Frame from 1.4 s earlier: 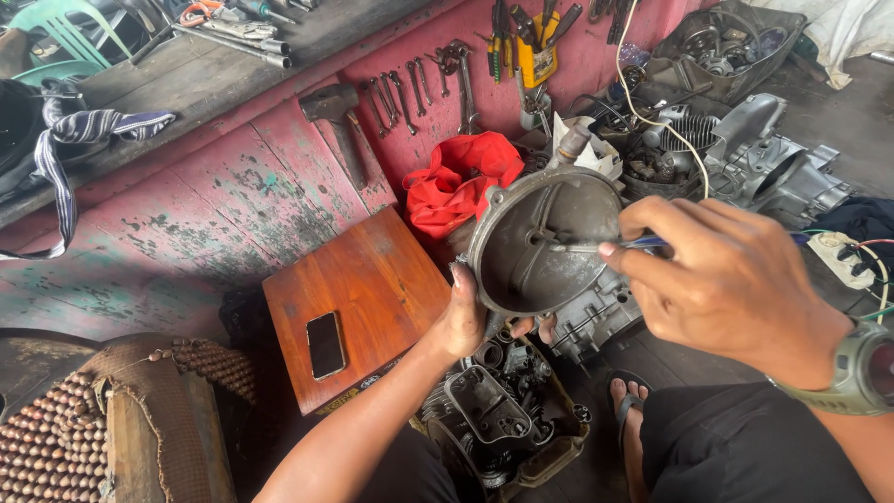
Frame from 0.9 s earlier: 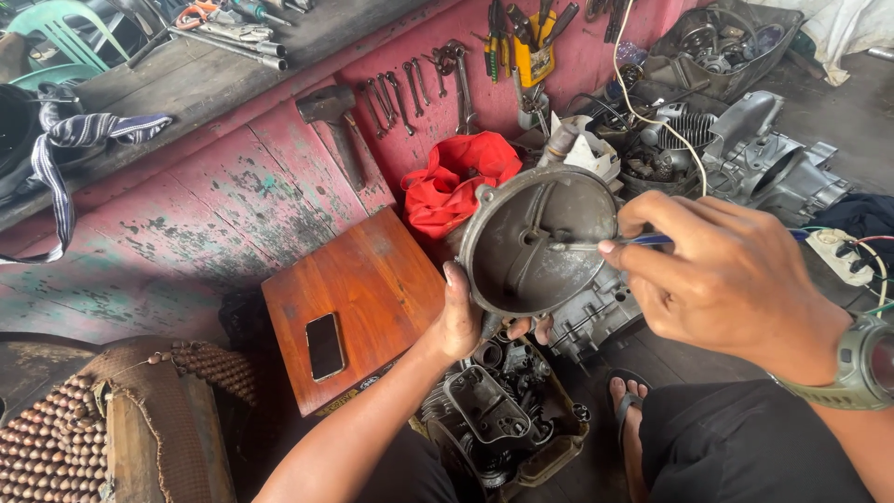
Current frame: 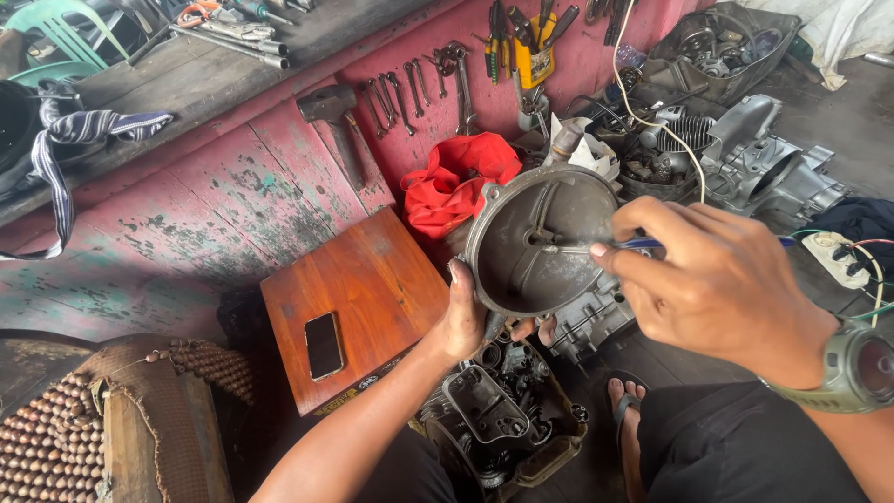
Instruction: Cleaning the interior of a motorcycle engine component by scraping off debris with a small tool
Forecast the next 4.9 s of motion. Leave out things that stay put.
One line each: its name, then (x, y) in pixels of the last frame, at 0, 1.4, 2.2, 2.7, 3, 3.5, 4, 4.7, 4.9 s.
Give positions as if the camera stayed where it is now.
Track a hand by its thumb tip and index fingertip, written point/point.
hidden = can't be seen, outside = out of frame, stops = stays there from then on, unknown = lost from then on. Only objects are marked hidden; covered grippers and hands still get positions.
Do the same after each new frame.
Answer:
blue-handled toothbrush: (652, 245) (657, 246) (668, 251) (676, 241) (667, 247) (661, 249) (641, 257) (654, 248) (633, 268)
left hand: (453, 268)/(565, 279) (452, 279)/(568, 281) (455, 273)/(571, 280) (452, 279)/(568, 273) (457, 273)/(573, 283) (456, 271)/(568, 305) (450, 272)/(564, 301) (454, 272)/(565, 282) (451, 277)/(562, 295)
right hand: (626, 258)/(615, 262) (633, 257)/(616, 265) (640, 267)/(629, 264) (645, 255)/(632, 255) (640, 257)/(629, 267) (637, 264)/(622, 262) (620, 270)/(608, 272) (628, 262)/(612, 256) (612, 286)/(602, 285)

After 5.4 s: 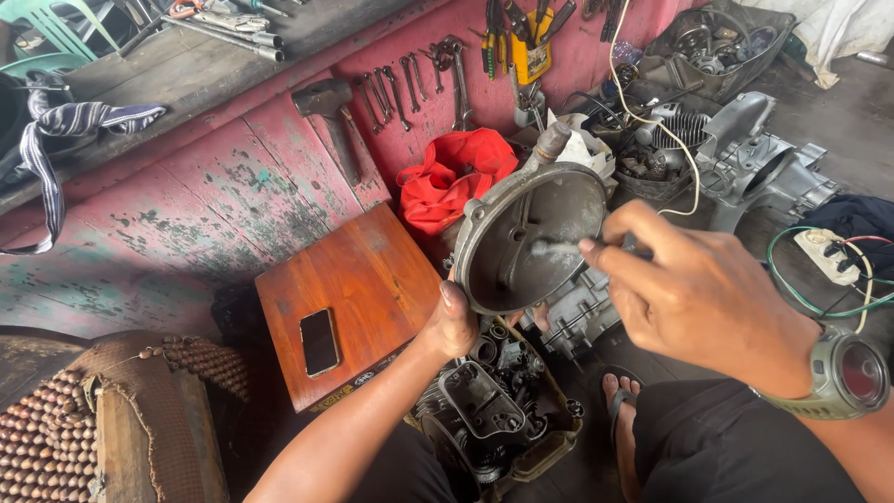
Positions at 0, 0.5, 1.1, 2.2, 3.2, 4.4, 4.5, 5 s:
round gray metal engine cover: (531, 238) (532, 241) (535, 242) (531, 238) (522, 225) (519, 225) (522, 231) (534, 278)
blue-handled toothbrush: (637, 251) (637, 252) (629, 258) (647, 253) (676, 215) (641, 224) (641, 224) (652, 228)
left hand: (445, 287)/(549, 258) (450, 304)/(567, 168) (461, 304)/(558, 190) (458, 305)/(548, 160) (435, 262)/(553, 249) (429, 249)/(536, 217) (432, 249)/(533, 218) (465, 293)/(562, 240)
right hand: (620, 265)/(597, 255) (618, 270)/(599, 265) (600, 276)/(583, 270) (625, 264)/(612, 258) (658, 219)/(646, 197) (634, 231)/(611, 218) (632, 232)/(609, 216) (640, 235)/(607, 234)

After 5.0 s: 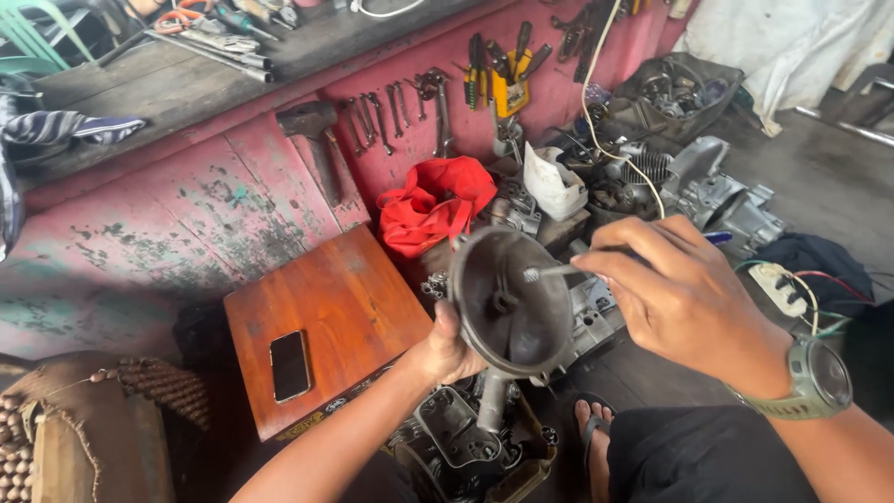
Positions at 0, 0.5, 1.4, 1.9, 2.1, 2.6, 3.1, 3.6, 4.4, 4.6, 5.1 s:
round gray metal engine cover: (513, 302) (540, 337) (542, 332) (536, 329) (537, 330) (539, 331) (536, 328) (533, 326) (529, 330) (531, 328) (526, 324)
blue-handled toothbrush: (623, 257) (625, 267) (634, 268) (645, 261) (639, 264) (631, 267) (640, 267) (636, 261) (635, 262) (628, 269) (664, 241)
left hand: (446, 316)/(538, 265) (468, 286)/(559, 286) (482, 277)/(560, 260) (478, 273)/(566, 268) (481, 275)/(573, 287) (476, 270)/(573, 279) (477, 271)/(554, 268) (479, 268)/(564, 275) (470, 274)/(564, 284) (463, 262)/(564, 279) (456, 259)/(568, 284)
right hand: (612, 263)/(582, 261) (609, 276)/(581, 280) (628, 279)/(594, 287) (614, 273)/(602, 276) (607, 290)/(599, 283) (585, 282)/(596, 289) (589, 277)/(606, 293) (613, 273)/(601, 275) (602, 286)/(590, 284) (594, 286)/(586, 295) (607, 244)/(624, 274)

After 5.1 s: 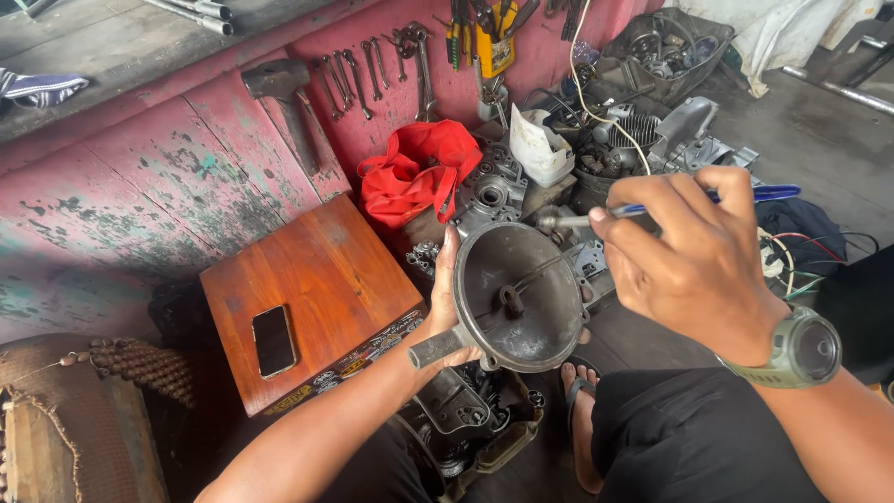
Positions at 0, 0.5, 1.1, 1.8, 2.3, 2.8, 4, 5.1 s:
blue-handled toothbrush: (662, 207) (622, 229) (633, 227) (643, 217) (648, 222) (641, 223) (648, 223) (643, 230)
left hand: (444, 230)/(561, 254) (457, 230)/(553, 243) (452, 237)/(550, 253) (448, 241)/(546, 252) (446, 233)/(556, 243) (444, 233)/(568, 238) (462, 237)/(559, 246) (462, 236)/(558, 237)
right hand: (602, 211)/(619, 242) (583, 250)/(583, 258) (588, 244)/(594, 257) (591, 226)/(603, 246) (593, 232)/(610, 253) (588, 230)/(609, 257) (574, 240)/(604, 253) (573, 249)/(586, 249)

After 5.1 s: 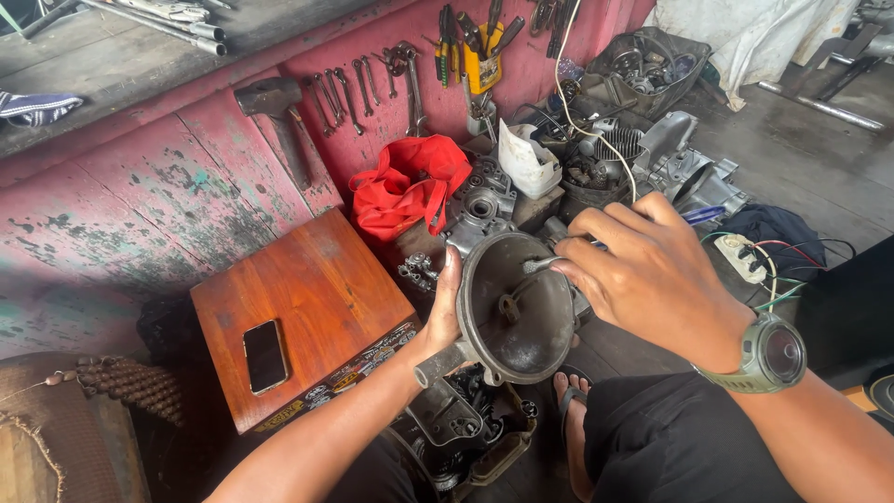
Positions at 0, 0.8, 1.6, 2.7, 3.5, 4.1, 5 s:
round gray metal engine cover: (514, 307) (521, 316) (521, 320) (534, 330) (537, 334) stops
blue-handled toothbrush: (622, 239) (615, 231) (617, 243) (621, 242) (650, 241) (647, 238) (638, 240)
left hand: (450, 247)/(542, 247) (458, 246)/(553, 261) (463, 254)/(535, 254) (477, 263)/(556, 264) (505, 254)/(569, 265) (484, 263)/(549, 260) (489, 268)/(556, 259)
right hand: (556, 258)/(569, 257) (549, 251)/(569, 254) (549, 269)/(578, 264) (537, 278)/(582, 262) (566, 279)/(607, 267) (551, 275)/(607, 258) (539, 274)/(601, 267)

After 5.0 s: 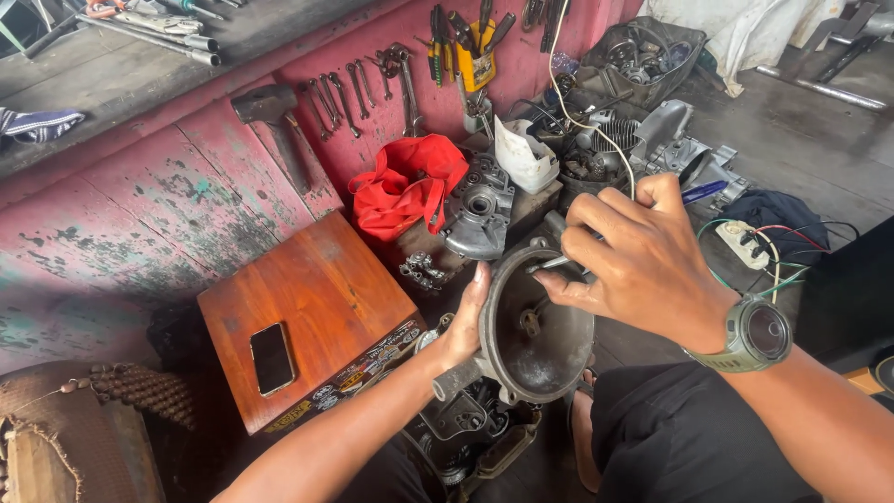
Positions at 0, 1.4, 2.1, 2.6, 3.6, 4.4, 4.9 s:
round gray metal engine cover: (536, 324) (527, 311) (518, 297) (511, 273) (528, 247) (511, 222) (509, 221)
blue-handled toothbrush: (626, 228) (645, 211) (641, 218) (569, 237) (595, 214) (645, 185) (622, 192)
left hand: (482, 262)/(549, 251) (467, 252)/(533, 245) (463, 260)/(529, 235) (439, 231)/(527, 227) (474, 257)/(488, 240) (481, 254)/(481, 229) (480, 256)/(470, 210)
right hand: (531, 266)/(591, 257) (554, 248)/(600, 235) (548, 248)/(601, 236) (544, 254)/(552, 228) (580, 207)/(575, 205) (631, 187)/(617, 138) (616, 204)/(586, 183)

